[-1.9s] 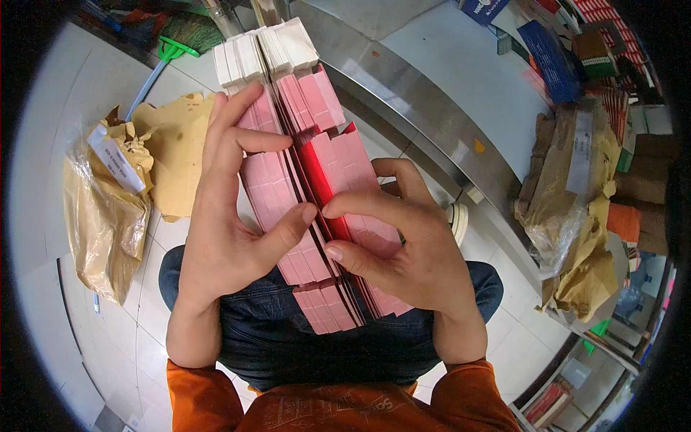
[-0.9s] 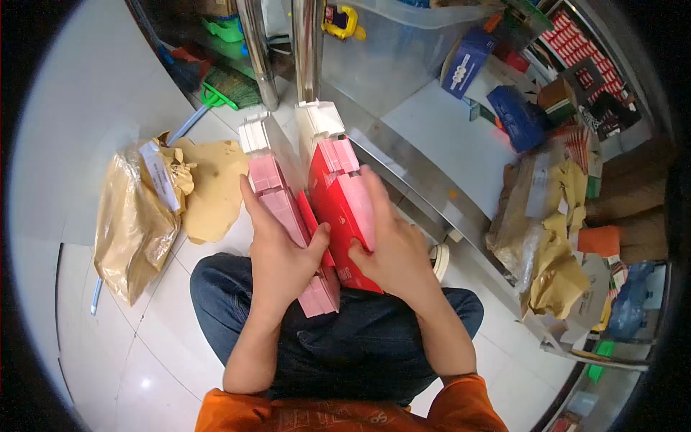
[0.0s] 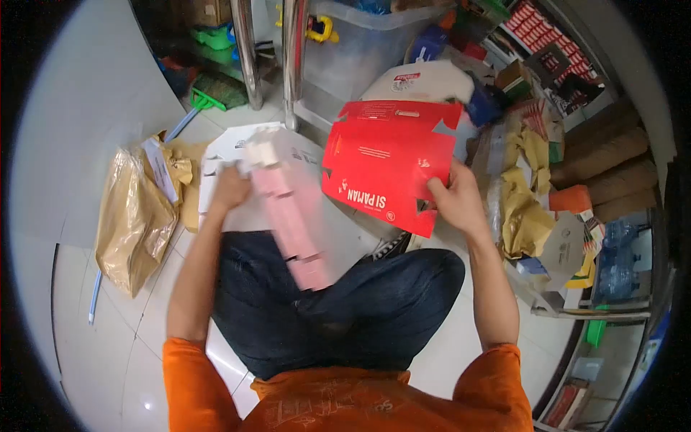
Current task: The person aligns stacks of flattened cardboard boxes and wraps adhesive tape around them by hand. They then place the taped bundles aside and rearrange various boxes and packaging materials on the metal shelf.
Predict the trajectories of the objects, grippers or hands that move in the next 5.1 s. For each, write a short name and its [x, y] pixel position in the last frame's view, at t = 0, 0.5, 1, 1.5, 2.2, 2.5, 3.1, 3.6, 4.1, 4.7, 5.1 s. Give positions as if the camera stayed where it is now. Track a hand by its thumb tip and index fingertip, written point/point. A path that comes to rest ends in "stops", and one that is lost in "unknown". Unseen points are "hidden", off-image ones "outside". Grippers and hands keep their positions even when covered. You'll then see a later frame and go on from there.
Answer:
stack of flattened red and white cardboard boxes: [345, 178] [330, 189] [319, 199] [323, 199] [294, 198] [441, 75] [431, 82] [426, 74] [418, 74] [389, 96] [399, 83]
left hand: [240, 174]/[237, 164] [272, 178]/[286, 180] [235, 186]/[259, 187] [298, 197]/[289, 192] [241, 283]/[207, 265] [353, 104]/[346, 92] [374, 67]/[356, 62] [350, 73]/[340, 75] [340, 84]/[334, 89] [314, 97]/[310, 108] [323, 94]/[317, 106]
right hand: [431, 180]/[424, 161] [353, 254]/[351, 229] [401, 182]/[411, 181] [364, 160]/[371, 162] [344, 187]/[344, 169] [481, 121]/[496, 117] [485, 122]/[479, 116] [478, 116]/[474, 112] [464, 123]/[466, 122] [442, 133]/[447, 128] [448, 132]/[455, 126]

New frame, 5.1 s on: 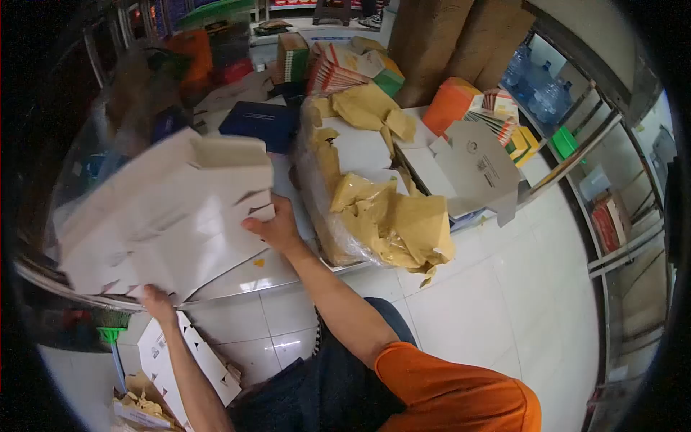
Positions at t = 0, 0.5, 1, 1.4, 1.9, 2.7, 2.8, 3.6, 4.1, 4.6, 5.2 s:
stack of flattened red and white cardboard boxes: [171, 221] [161, 221] outside outside outside outside stops
left hand: [147, 284]/[157, 290] [147, 309]/[145, 305] outside outside outside outside outside outside outside outside outside
right hand: [240, 226]/[244, 205] [241, 233]/[248, 216] outside/[301, 425] outside/[312, 423] outside/[287, 425] [314, 417]/[316, 389] [312, 419]/[315, 389] [303, 422]/[299, 410] outside outside outside

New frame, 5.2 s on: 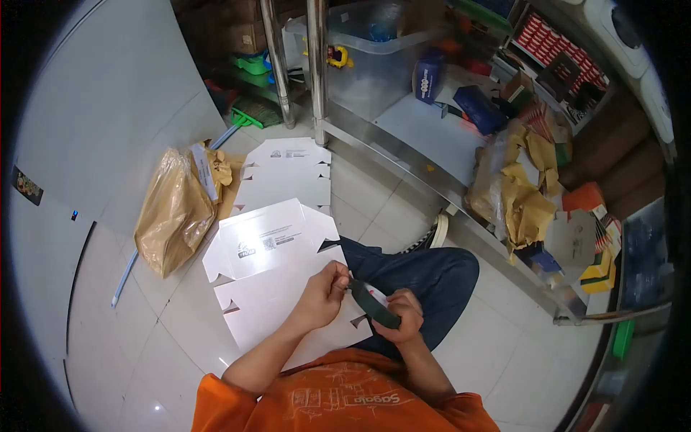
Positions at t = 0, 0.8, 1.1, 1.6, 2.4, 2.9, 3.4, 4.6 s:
stack of flattened red and white cardboard boxes: [283, 281] [283, 281] [283, 281] [288, 292] [287, 310] [288, 310] [303, 308] [307, 302]
roll of dark green tape: [375, 305] [353, 331] [355, 334] [346, 338] [346, 360] [347, 370] [363, 369] hidden
left hand: [346, 280]/[347, 281] [345, 322]/[352, 295] [346, 320]/[347, 300] [237, 331]/[227, 322] [241, 337]/[244, 337] [242, 340]/[246, 339] [235, 333]/[249, 330] [229, 339]/[248, 332]
right hand: [371, 311]/[391, 314] [353, 338]/[355, 335] [354, 335]/[357, 334] [364, 349]/[358, 332] [349, 363]/[347, 367] [333, 356]/[337, 370] [348, 371]/[338, 360] [359, 336]/[351, 323]

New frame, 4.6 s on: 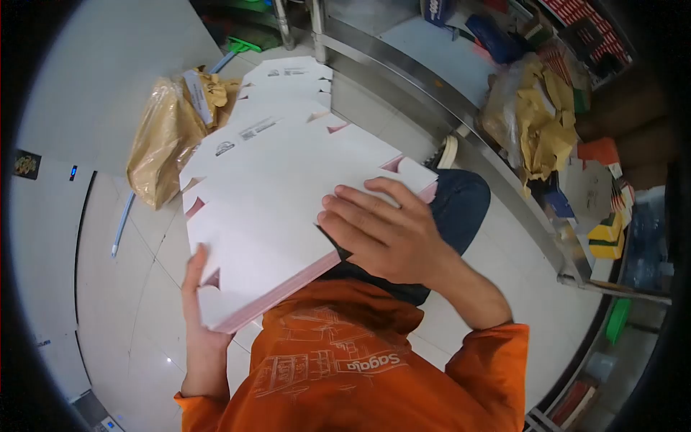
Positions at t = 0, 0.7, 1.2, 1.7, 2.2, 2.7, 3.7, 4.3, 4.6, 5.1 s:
stack of flattened red and white cardboard boxes: [292, 211] [273, 62] [274, 206] [263, 191] [261, 197] [269, 199] [273, 195] [265, 183] [253, 166] [262, 169]
roll of dark green tape: hidden [322, 194] [326, 216] [308, 212] [304, 217] [301, 219] [355, 237] [333, 235] [321, 149] [328, 233]
left hand: [193, 246]/[220, 242] [170, 86]/[180, 44] [244, 172]/[239, 170] [276, 160]/[305, 131] [305, 161]/[315, 149] [310, 163]/[313, 154] [304, 165]/[319, 126] [196, 208]/[203, 198] [211, 212]/[215, 205] [211, 211]/[211, 209]
right hand: [342, 238]/[332, 218] [353, 29]/[351, 24] [316, 149]/[320, 151] [303, 188]/[308, 160] [308, 176]/[318, 181] [306, 178]/[311, 190] [367, 209]/[371, 206] [338, 209]/[333, 188] [322, 112]/[311, 110] [334, 224]/[334, 210]

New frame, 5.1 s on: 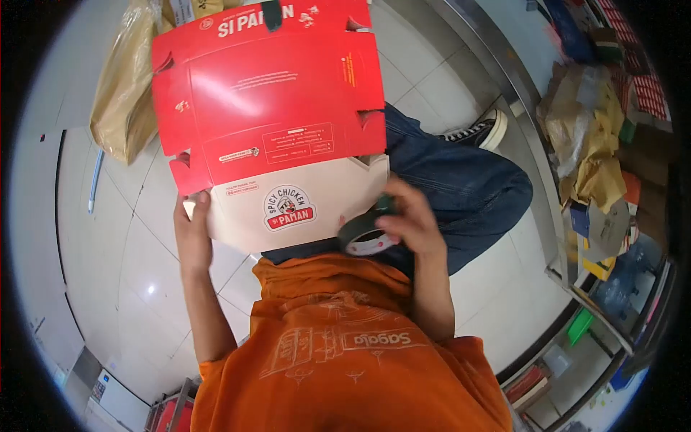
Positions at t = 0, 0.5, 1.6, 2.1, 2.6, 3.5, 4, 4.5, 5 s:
stack of flattened red and white cardboard boxes: [279, 127] [272, 131] [259, 118] [262, 117] [263, 119] [262, 124] [270, 128] [281, 135] [288, 137]
roll of dark green tape: [369, 230] [354, 237] [312, 295] [291, 281] [304, 282] [300, 258] [297, 259] [305, 257] [376, 246]
left hand: [203, 188]/[202, 176] [194, 196]/[207, 185] [232, 218]/[221, 194] [234, 216]/[220, 194] [236, 216]/[221, 193] [242, 215]/[227, 194] [233, 217]/[226, 196] [225, 225]/[226, 201] [235, 247]/[238, 212]
right hand: [380, 221]/[379, 198] [352, 225]/[364, 212] [298, 252]/[296, 255] [306, 277]/[298, 269] [305, 269]/[297, 233] [298, 223]/[333, 199] [293, 253]/[335, 223] [313, 249]/[314, 238] [359, 224]/[436, 212]

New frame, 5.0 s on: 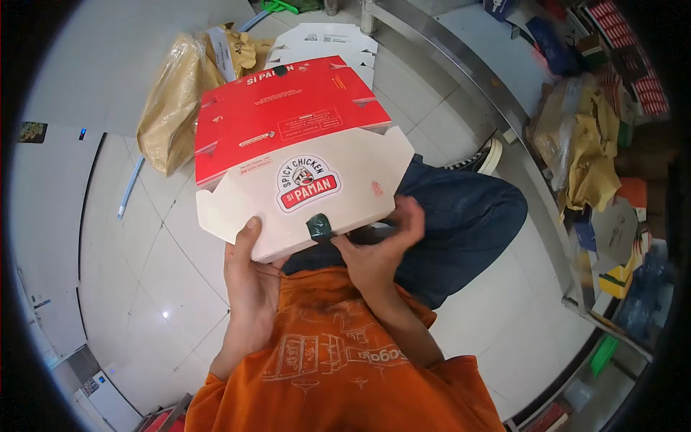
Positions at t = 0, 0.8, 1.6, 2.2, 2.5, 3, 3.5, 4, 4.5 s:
stack of flattened red and white cardboard boxes: [297, 146] [277, 128] outside [295, 176] [300, 178] [298, 180] [301, 175] [304, 170] [304, 170]
roll of dark green tape: [362, 234] [290, 212] outside [298, 132] [312, 125] [284, 142] [250, 221] [346, 199] [371, 172]
left hand: [251, 217]/[257, 203] [206, 162]/[180, 133] unknown
right hand: [351, 220]/[408, 203] [313, 182]/[284, 138] unknown

